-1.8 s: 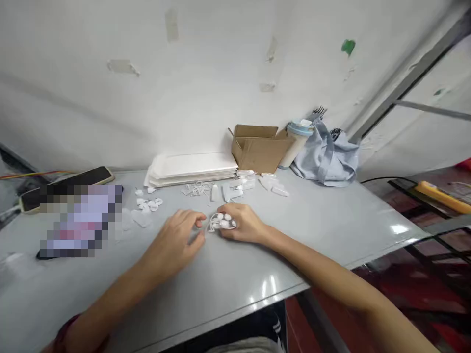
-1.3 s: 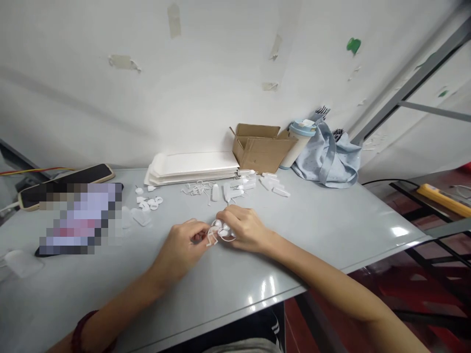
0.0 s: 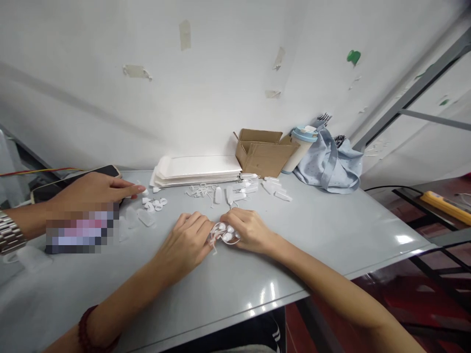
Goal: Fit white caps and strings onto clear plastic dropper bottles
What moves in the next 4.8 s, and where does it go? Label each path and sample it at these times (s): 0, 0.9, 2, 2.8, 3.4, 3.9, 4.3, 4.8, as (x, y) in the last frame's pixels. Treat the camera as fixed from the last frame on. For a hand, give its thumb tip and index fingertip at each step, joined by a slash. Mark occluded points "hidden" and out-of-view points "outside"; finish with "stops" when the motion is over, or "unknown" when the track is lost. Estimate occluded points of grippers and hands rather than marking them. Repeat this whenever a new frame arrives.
bunch of clear dropper bottles: (226, 232) (227, 227) (224, 236) (224, 235) (225, 232) (231, 218) (226, 225) (226, 228)
handful of white caps: hidden (201, 220) hidden (213, 234) (214, 233) (187, 221) hidden hidden
left hand: (213, 232)/(213, 237) (205, 212)/(200, 229) (215, 224)/(202, 243) (217, 227)/(209, 248) (222, 223)/(202, 242) (192, 208)/(194, 217) (216, 240)/(213, 250) (218, 241)/(218, 244)
right hand: (223, 230)/(222, 227) (227, 226)/(224, 221) (221, 237)/(226, 231) (227, 225)/(226, 227) (230, 218)/(226, 221) (229, 220)/(227, 209) (224, 236)/(222, 222) (227, 238)/(225, 228)

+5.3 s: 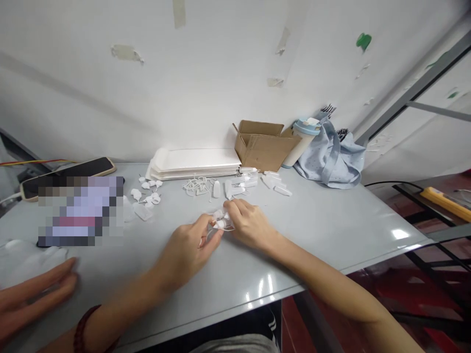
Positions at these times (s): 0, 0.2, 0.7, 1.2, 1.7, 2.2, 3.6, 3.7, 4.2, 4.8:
bunch of clear dropper bottles: (223, 220) (223, 221) (225, 215) (225, 216) (219, 223) (218, 231) (219, 225) (219, 225) (220, 225) (224, 215)
handful of white caps: hidden hidden (206, 225) (210, 227) (195, 230) (199, 233) (211, 228) (211, 228) (209, 229) (181, 222)
left hand: (222, 231)/(215, 232) (220, 224)/(212, 243) (210, 215)/(203, 234) (214, 219)/(207, 241) (217, 224)/(217, 223) (215, 230)/(213, 233) (216, 219)/(211, 241) (216, 219)/(210, 238) (218, 217)/(211, 239) (192, 203)/(200, 214)
right hand: (229, 216)/(225, 214) (227, 216)/(224, 216) (234, 210)/(228, 208) (234, 212)/(228, 210) (223, 218)/(216, 210) (222, 221)/(220, 223) (222, 217)/(219, 215) (224, 215)/(220, 213) (224, 215)/(220, 214) (234, 214)/(229, 210)

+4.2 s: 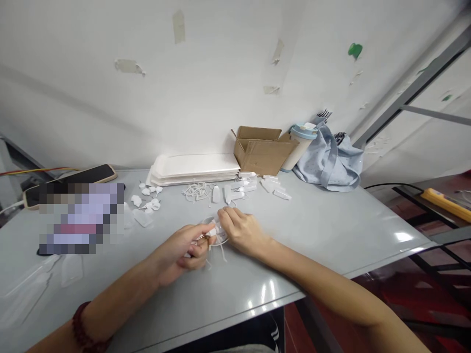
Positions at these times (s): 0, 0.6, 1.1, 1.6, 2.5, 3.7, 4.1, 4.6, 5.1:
bunch of clear dropper bottles: (219, 230) (224, 220) (221, 232) (219, 226) (224, 216) (218, 225) (221, 220) (221, 222) (225, 214)
handful of white caps: (208, 234) (179, 228) hidden hidden hidden hidden (209, 251) (209, 250) (187, 226)
left hand: (217, 223)/(211, 245) (191, 209)/(199, 219) (217, 238)/(222, 239) (215, 234)/(212, 249) (243, 280)/(237, 289) (217, 236)/(211, 248) (221, 234)/(217, 229) (222, 234)/(216, 229) (196, 208)/(198, 221)
right hand: (224, 220)/(219, 219) (234, 219)/(229, 215) (224, 233)/(220, 227) (224, 231)/(219, 223) (228, 221)/(226, 210) (224, 224)/(223, 223) (231, 216)/(225, 214) (230, 218)/(226, 215) (237, 213)/(231, 211)

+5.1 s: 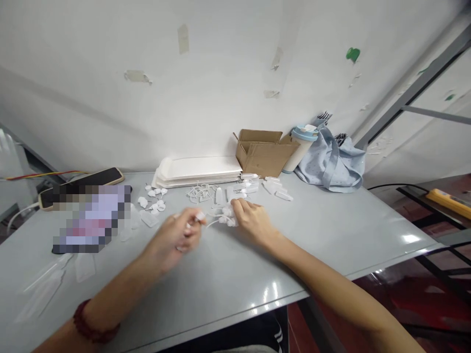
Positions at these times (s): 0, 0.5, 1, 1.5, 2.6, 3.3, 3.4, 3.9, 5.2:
bunch of clear dropper bottles: (228, 216) (228, 215) (228, 215) (221, 228) (260, 185) (276, 183) (273, 182) (272, 189) hidden
bunch of capped dropper bottles: (236, 192) (236, 192) (236, 192) (236, 192) (236, 192) (236, 192) (236, 192) (236, 192) (251, 192)
handful of white caps: (193, 226) (181, 217) (169, 210) (159, 203) stops
small bunch of white strings: hidden hidden hidden (217, 240) hidden (206, 212) stops
left hand: (200, 208)/(202, 222) (176, 188)/(174, 195) (183, 195)/(180, 197) (213, 238)/(220, 218) unknown
right hand: (240, 214)/(234, 212) (242, 217)/(235, 211) (241, 217)/(234, 212) (225, 218)/(221, 217) (262, 186)/(257, 177) (274, 183)/(278, 181) (273, 187)/(276, 183) (268, 189)/(284, 187) (249, 196)/(245, 197)

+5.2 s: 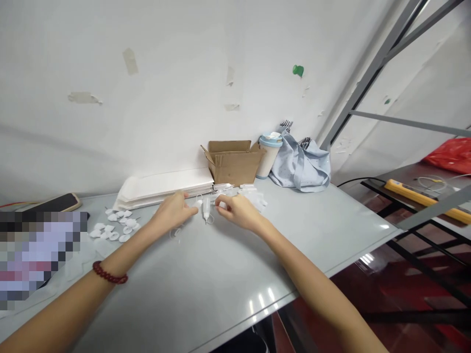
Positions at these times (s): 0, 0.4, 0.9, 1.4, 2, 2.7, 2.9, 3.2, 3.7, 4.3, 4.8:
bunch of capped dropper bottles: (219, 204) (224, 193) (218, 200) (214, 207) (209, 203) (190, 240) (193, 244) (193, 244) (190, 249) stops
left hand: (195, 208)/(190, 199) (195, 219)/(208, 205) (199, 219)/(197, 220) (200, 199)/(199, 202) (205, 202)/(196, 204) (195, 251)/(195, 230) (196, 258)/(196, 227) (192, 261)/(198, 231) (185, 259)/(181, 261) (190, 257)/(181, 266) (186, 266)/(170, 275)
right hand: (219, 209)/(216, 210) (226, 198)/(226, 187) (229, 204)/(225, 197) (226, 212)/(219, 208) (221, 211)/(217, 209) (197, 259)/(189, 233) (197, 266)/(187, 237) (197, 263)/(188, 237) (188, 261)/(187, 239) (190, 257)/(190, 231) (196, 259)/(188, 238)

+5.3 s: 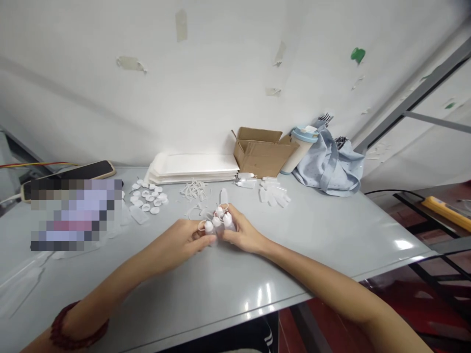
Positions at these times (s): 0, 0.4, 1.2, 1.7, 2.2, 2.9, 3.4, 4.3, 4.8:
bunch of capped dropper bottles: (219, 221) (218, 229) (215, 236) (218, 234) (217, 233) (229, 221) (227, 223) (233, 206) (225, 243)
left hand: (212, 239)/(199, 249) (207, 236)/(198, 250) (214, 244)/(212, 238) (219, 244)/(213, 236) (226, 247)/(219, 232) (211, 229)/(206, 244) (211, 227)/(216, 229) (197, 224)/(192, 238) (199, 227)/(193, 240)
right hand: (220, 234)/(218, 218) (207, 258)/(212, 221) (208, 278)/(207, 210) (207, 268)/(207, 214) (207, 257)/(203, 215) (226, 225)/(222, 213) (223, 224)/(223, 216) (229, 222)/(232, 213) (225, 271)/(216, 247)

